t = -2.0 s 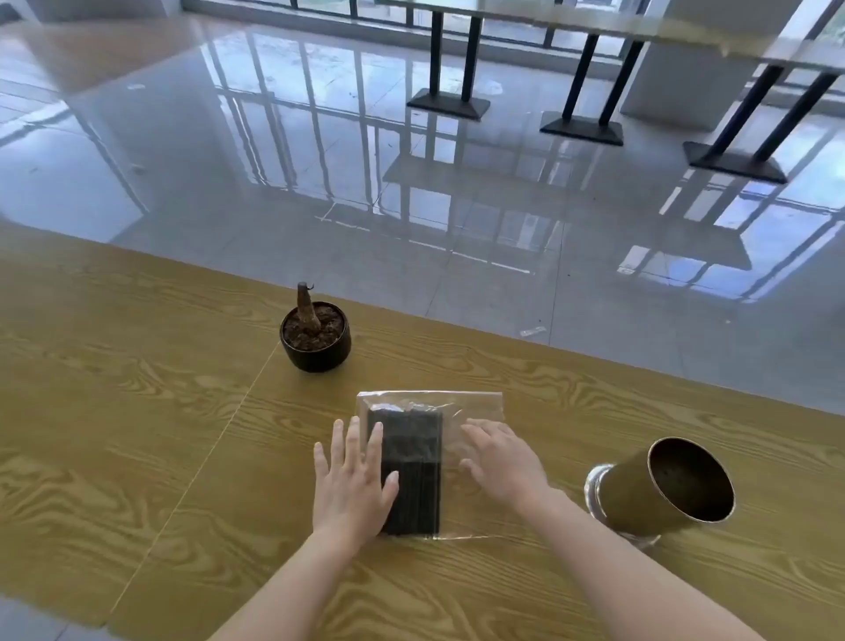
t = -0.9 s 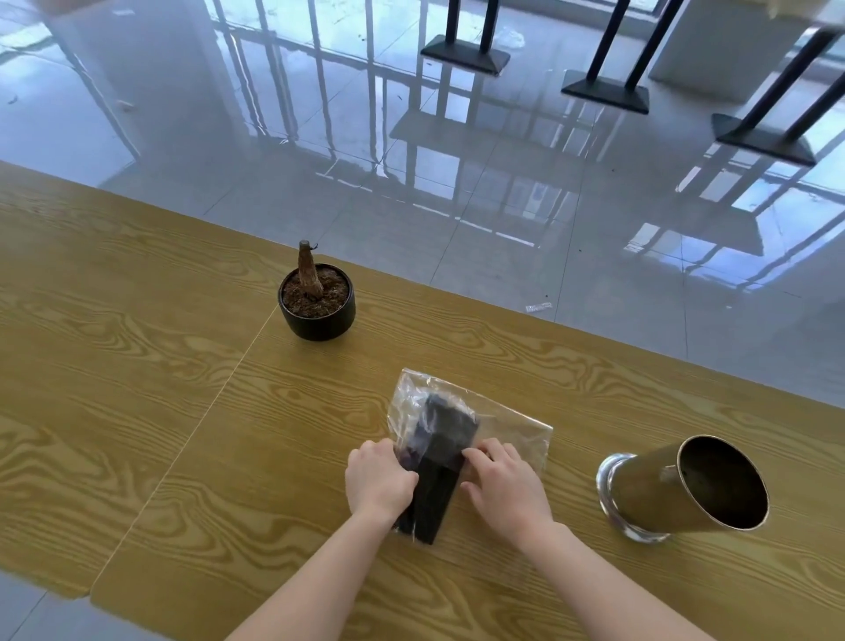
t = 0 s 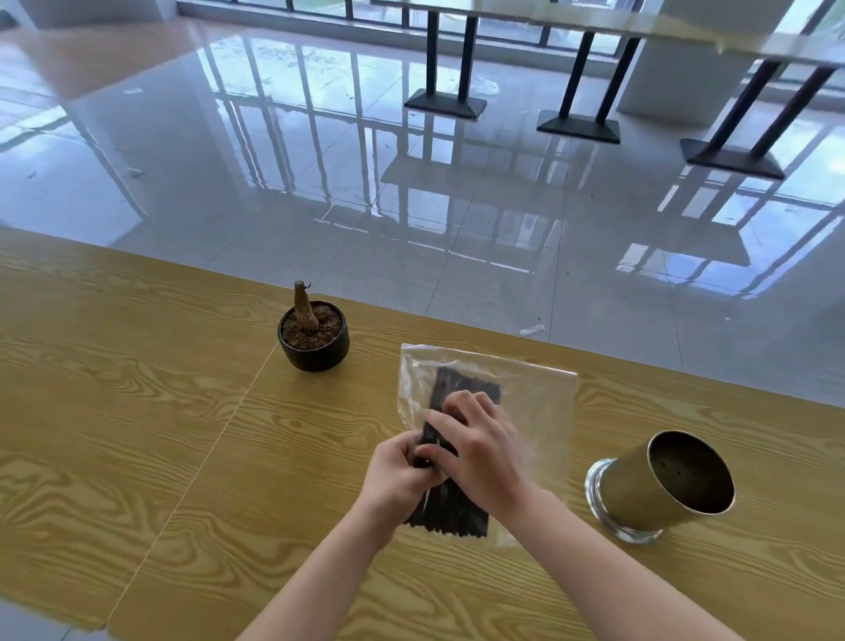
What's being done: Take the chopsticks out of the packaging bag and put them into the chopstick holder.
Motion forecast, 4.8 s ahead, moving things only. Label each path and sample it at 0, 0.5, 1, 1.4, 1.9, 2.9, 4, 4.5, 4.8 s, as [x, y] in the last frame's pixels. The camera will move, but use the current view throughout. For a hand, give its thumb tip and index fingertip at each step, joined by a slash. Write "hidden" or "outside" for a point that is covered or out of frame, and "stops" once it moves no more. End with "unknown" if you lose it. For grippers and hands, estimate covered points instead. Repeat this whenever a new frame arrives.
clear plastic packaging bag: [483, 443] [493, 443] [504, 462] [500, 447] [493, 446] [502, 430] [541, 408] [510, 443] [505, 430]
bundle of black chopsticks: [453, 456] [467, 460] [463, 471] [466, 460] [453, 463] [416, 422] [502, 451] [499, 493] [484, 468]
left hand: [446, 472]/[445, 463] [464, 477]/[455, 474] [464, 474]/[459, 441] [474, 466]/[462, 420] [451, 466]/[447, 418] [393, 435]/[390, 406] [457, 395]/[461, 398] [451, 397]/[442, 417] [453, 382]/[447, 398]
right hand: [424, 443]/[432, 416] [416, 430]/[430, 420] [468, 387]/[469, 381] [460, 398]/[464, 402] [494, 428]/[500, 385] [590, 340]/[591, 342] [597, 299]/[611, 280] [564, 294]/[587, 238] [614, 391]/[608, 349]

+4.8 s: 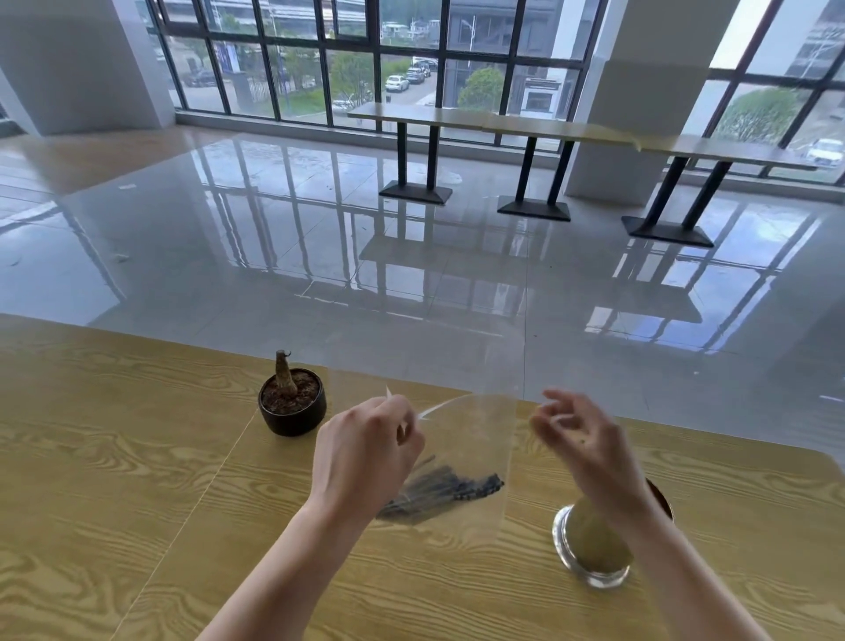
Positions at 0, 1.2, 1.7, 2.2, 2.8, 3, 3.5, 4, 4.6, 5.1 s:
clear plastic packaging bag: [456, 463] [418, 303] [433, 301] [435, 332] [460, 328] [454, 321] [587, 356] [780, 462] outside [790, 458]
bundle of black chopsticks: [436, 493] [478, 401] [458, 382] [461, 406] [484, 420] [475, 411] [608, 455] [839, 597] outside [803, 541]
left hand: [412, 425]/[406, 438] [438, 420]/[439, 393] [425, 387]/[435, 374] [438, 380]/[453, 368] [467, 384]/[454, 365] [459, 373]/[443, 365] [576, 405]/[570, 392] [760, 522]/[762, 519] outside [780, 515]/[816, 536]
right hand: [533, 420]/[538, 391] [467, 242]/[462, 241] [537, 323]/[534, 313] [546, 310]/[545, 299] [589, 284]/[592, 258] [650, 332]/[658, 287] [717, 463]/[700, 455] outside outside outside

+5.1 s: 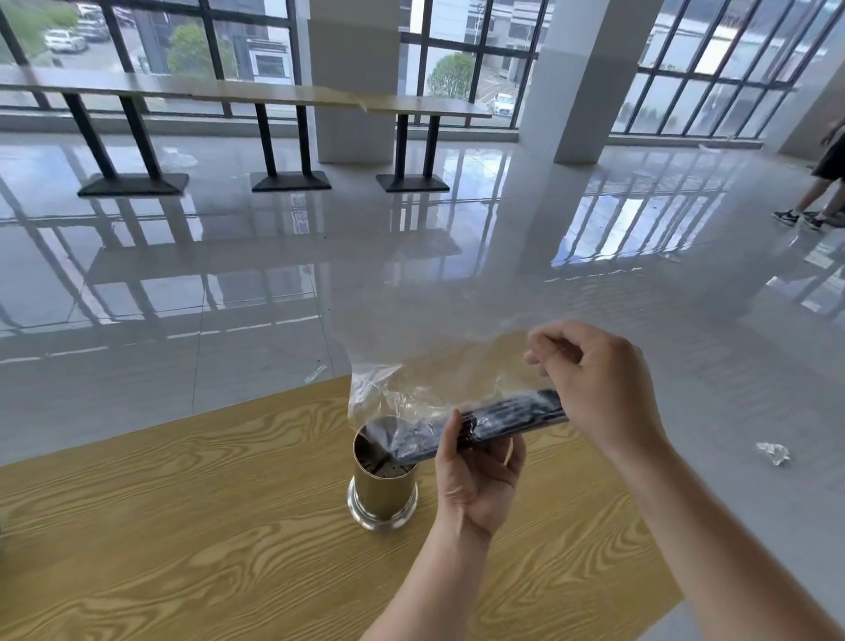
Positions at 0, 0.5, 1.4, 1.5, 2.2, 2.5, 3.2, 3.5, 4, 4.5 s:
clear plastic packaging bag: [456, 363] [438, 358] [431, 332] [434, 324] [438, 332] [453, 322] [477, 298] [501, 277] [494, 292] [319, 300]
bundle of black chopsticks: [478, 426] [444, 426] [406, 432] [407, 434] [386, 445] [394, 445] [398, 437] stops
left hand: [469, 409]/[491, 413] [456, 401]/[473, 402] [417, 408]/[461, 413] [417, 407]/[462, 413] [407, 413]/[447, 411] [394, 422]/[449, 423] [409, 429]/[453, 440] [452, 411]/[462, 416] [388, 343]/[387, 342] [187, 355]/[159, 337]
right hand: [535, 335]/[531, 345] [522, 348]/[536, 320] [504, 299]/[503, 301] [501, 296]/[500, 305] [502, 320]/[495, 325] [508, 301]/[495, 308] [533, 274]/[514, 282] [569, 250]/[549, 252] [603, 249]/[595, 257] [464, 316]/[462, 318]

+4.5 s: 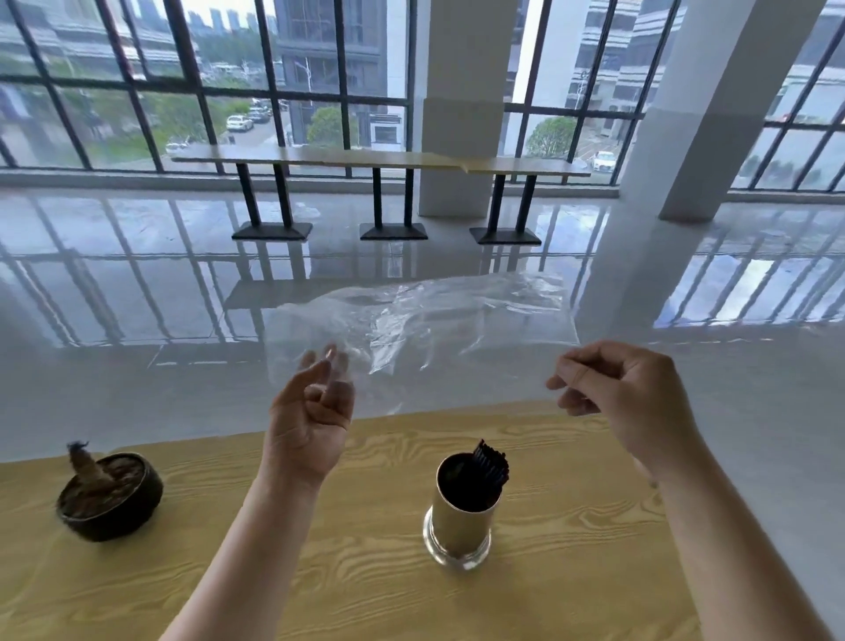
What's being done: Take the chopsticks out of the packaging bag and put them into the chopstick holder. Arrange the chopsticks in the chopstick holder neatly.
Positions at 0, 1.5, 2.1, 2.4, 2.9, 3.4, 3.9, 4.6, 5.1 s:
clear plastic packaging bag: [429, 337] [244, 586] [244, 583] [224, 565] stops
bundle of black chopsticks: [481, 473] [481, 473] [481, 473] [481, 473] [481, 473] [482, 458] [464, 455] [467, 452] [474, 455]
left hand: [333, 368]/[315, 352] outside [275, 632]/[265, 584] [355, 565]/[349, 517] [482, 481]/[457, 432] [474, 468]/[474, 465] [467, 469]/[462, 445] [462, 442]/[456, 430] [457, 437]/[461, 434]
right hand: [560, 363]/[558, 364] [346, 569]/[353, 550] [357, 587]/[356, 563] [426, 555]/[425, 546] [484, 477]/[521, 442] [479, 461]/[489, 464] [463, 458]/[469, 438] [469, 437]/[468, 437] [477, 417]/[475, 418]

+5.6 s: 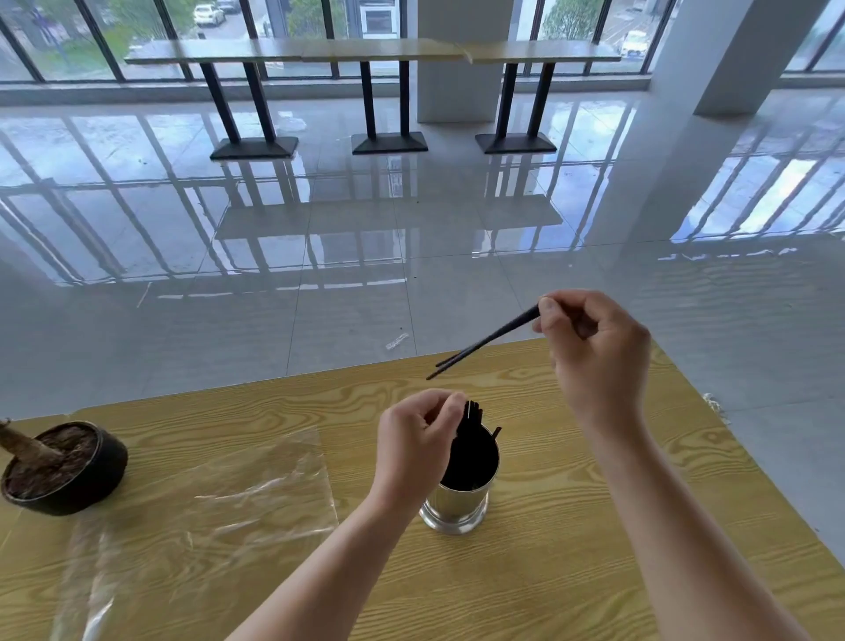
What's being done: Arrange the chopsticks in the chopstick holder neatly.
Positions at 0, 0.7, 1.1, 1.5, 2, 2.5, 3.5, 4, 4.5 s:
bundle of black chopsticks: [469, 440] [469, 440] [469, 440] [469, 440] [469, 440] [452, 439] [450, 437] [466, 455] [466, 455]
pair of black chopsticks: [499, 333] [448, 391] [466, 405] [499, 414] [480, 435] hidden hidden hidden hidden
single black chopstick: hidden hidden hidden hidden hidden hidden hidden [428, 421] [358, 366]
single black chopstick: hidden hidden hidden hidden hidden hidden hidden [430, 424] [362, 381]
left hand: [460, 396]/[466, 420] [451, 384]/[470, 391] [472, 408]/[486, 414] [447, 415]/[450, 396] [428, 437]/[420, 409] [427, 423]/[428, 412] [437, 409]/[441, 412] [428, 389]/[427, 390] [280, 338]/[279, 330]
right hand: [552, 299]/[542, 302] [497, 417]/[496, 394] [468, 358]/[460, 346] [518, 374]/[518, 367] [492, 415]/[491, 413] [485, 420]/[471, 411] [479, 433]/[470, 418] [483, 419]/[478, 410] [499, 420]/[492, 407]

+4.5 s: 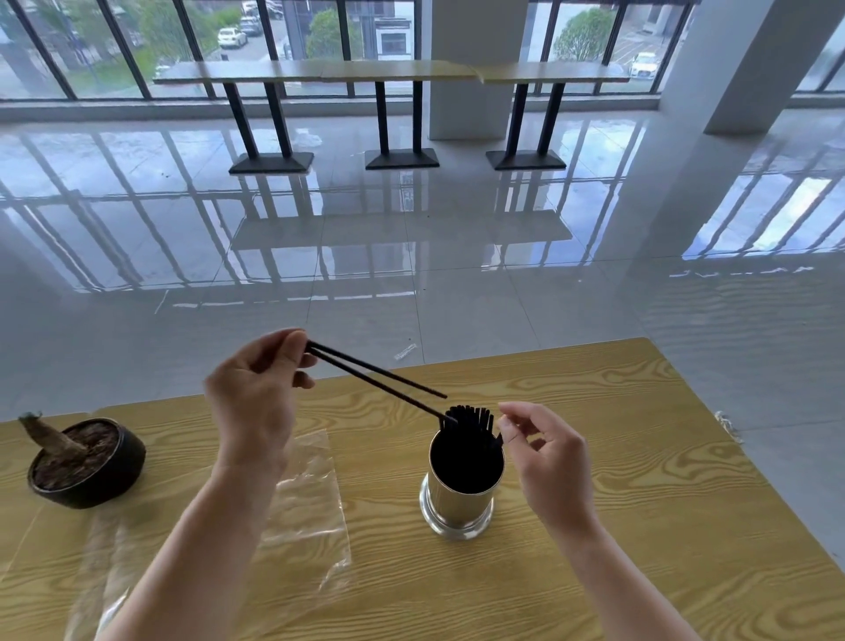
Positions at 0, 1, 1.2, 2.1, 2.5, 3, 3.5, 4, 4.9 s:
single black chopstick: [370, 367] [379, 372] [373, 362] [433, 393] [442, 399] [487, 438] [486, 421] hidden hidden
single black chopstick: [374, 382] [504, 394] [539, 340] [439, 393] [446, 399] [491, 440] [490, 422] hidden hidden
left hand: [298, 339]/[298, 332] [300, 397]/[312, 394] [292, 372]/[296, 373] [452, 462]/[448, 456] [446, 390]/[451, 387] [491, 431]/[499, 429] [432, 429]/[436, 410] [448, 432]/[435, 404] [442, 433]/[445, 411]
right hand: [505, 424]/[498, 411] [543, 385]/[527, 393] [563, 375]/[566, 372] [437, 432]/[439, 425] [448, 450]/[450, 440] [494, 395]/[492, 375] [501, 392]/[497, 382] [474, 437]/[464, 419] [460, 403]/[445, 403]

